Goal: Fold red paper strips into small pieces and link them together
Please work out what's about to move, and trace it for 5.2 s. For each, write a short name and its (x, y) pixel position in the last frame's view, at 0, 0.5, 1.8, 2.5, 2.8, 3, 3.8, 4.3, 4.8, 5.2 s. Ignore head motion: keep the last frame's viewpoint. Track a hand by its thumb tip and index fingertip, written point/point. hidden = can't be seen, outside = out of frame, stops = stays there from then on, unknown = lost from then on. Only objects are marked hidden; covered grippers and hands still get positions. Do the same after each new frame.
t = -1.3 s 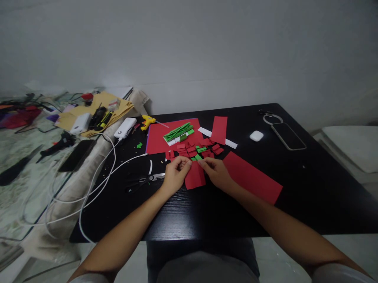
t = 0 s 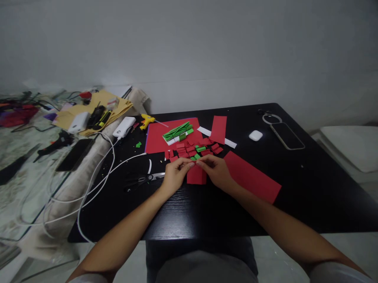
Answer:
right hand: (197, 162)/(196, 163) (198, 160)/(198, 161) (197, 162)/(198, 164) (196, 163)/(196, 167) (196, 162)/(197, 166) (195, 163)/(196, 164) (190, 175)/(194, 178) (197, 162)/(197, 164) stops

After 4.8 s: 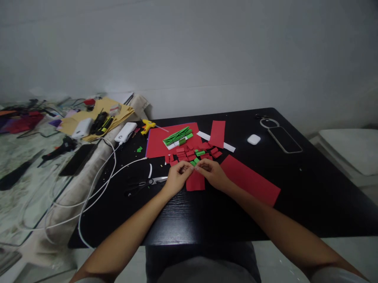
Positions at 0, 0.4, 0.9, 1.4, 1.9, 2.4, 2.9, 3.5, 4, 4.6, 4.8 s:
small creased red paper: (196, 180) (195, 182) (193, 179) (194, 175) (199, 173) (198, 167) stops
left hand: (195, 167)/(193, 170) (195, 167)/(193, 171) (192, 166)/(190, 169) (191, 164)/(190, 166) (192, 167)/(191, 161) (190, 164)/(189, 158) (191, 165)/(189, 159) (192, 166)/(188, 160) (192, 166)/(189, 164) (191, 165)/(189, 165) (191, 166)/(186, 162)
right hand: (195, 167)/(196, 169) (196, 168)/(196, 169) (196, 166)/(197, 167) (195, 169)/(194, 167) (196, 168)/(198, 163) (200, 163)/(200, 157) (200, 163)/(199, 157) (200, 163)/(200, 159) (198, 165)/(200, 164) (204, 165)/(198, 164) (199, 165)/(201, 159)

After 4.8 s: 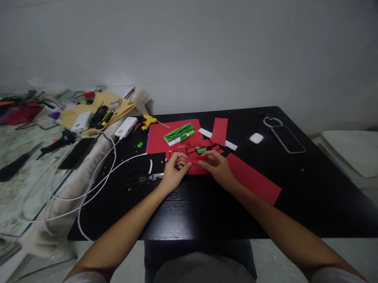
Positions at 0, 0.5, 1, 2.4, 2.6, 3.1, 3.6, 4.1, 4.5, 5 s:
left hand: (192, 163)/(187, 159) (192, 162)/(189, 159) (195, 164)/(192, 168) (193, 163)/(190, 165) (195, 166)/(192, 168) (192, 161)/(190, 167) (190, 160)/(190, 168) (194, 164)/(192, 168) (195, 165)/(190, 168) (191, 161)/(187, 165)
right hand: (200, 162)/(202, 156) (198, 162)/(199, 158) (197, 164)/(196, 161) (198, 162)/(197, 158) (195, 165)/(196, 160) (198, 162)/(199, 158) (197, 163)/(198, 159) (198, 163)/(197, 159) (196, 165)/(194, 162) (199, 160)/(200, 160)

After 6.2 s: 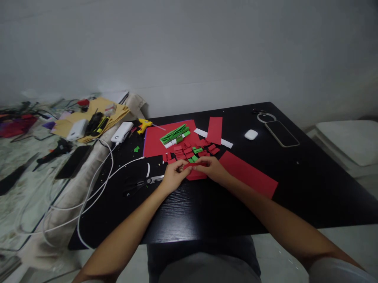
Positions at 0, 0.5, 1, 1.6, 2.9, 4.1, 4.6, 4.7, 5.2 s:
small creased red paper: (195, 172) (190, 167) (193, 166) (195, 175) (191, 167) stops
left hand: (193, 167)/(190, 169) (188, 163)/(184, 165) (188, 161)/(185, 164) (190, 165)/(186, 158) (189, 164)/(184, 157) (188, 164)/(185, 157) (188, 164)/(186, 159) (187, 163)/(187, 160) (186, 163)/(188, 164)
right hand: (193, 167)/(193, 166) (197, 162)/(199, 162) (195, 161)/(195, 159) (191, 168)/(192, 168) (196, 162)/(195, 156) (195, 163)/(199, 161) (195, 164)/(194, 160) stops

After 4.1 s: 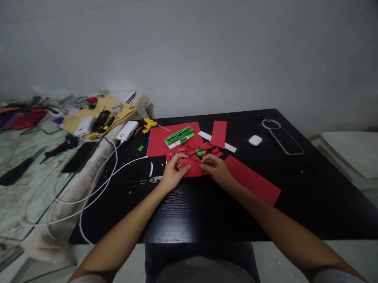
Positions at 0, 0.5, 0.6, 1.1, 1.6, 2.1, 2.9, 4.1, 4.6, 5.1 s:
small creased red paper: (193, 167) (193, 169) (194, 170) (194, 168) (193, 168) (193, 169) (193, 169) (197, 175) stops
left hand: (192, 166)/(188, 159) (191, 166)/(189, 161) (190, 164)/(190, 161) (189, 165)/(191, 166) (192, 166)/(192, 163) (193, 166)/(192, 164) (190, 165)/(189, 159) (195, 167)/(192, 171) stops

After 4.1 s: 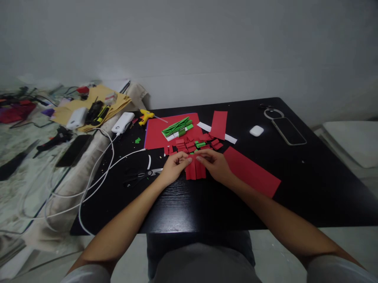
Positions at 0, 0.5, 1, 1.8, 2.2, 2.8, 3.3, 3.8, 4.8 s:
small creased red paper: (196, 167) (195, 167) (195, 168) (194, 171) (194, 171) (196, 168) (197, 165) (200, 160) (191, 156)
left hand: (194, 159)/(190, 163) (193, 159)/(190, 163) (194, 159)/(190, 163) (194, 159)/(189, 163) (192, 158)/(190, 161) (199, 167)/(193, 165) (198, 166)/(192, 169) (199, 168)/(193, 171) (193, 157)/(190, 154)
right hand: (197, 158)/(194, 154) (196, 158)/(194, 154) (195, 160)/(194, 155) (194, 163)/(194, 157) (194, 163)/(193, 156) (196, 159)/(195, 154) (197, 158)/(197, 152) (200, 154)/(201, 148) (198, 157)/(201, 147)

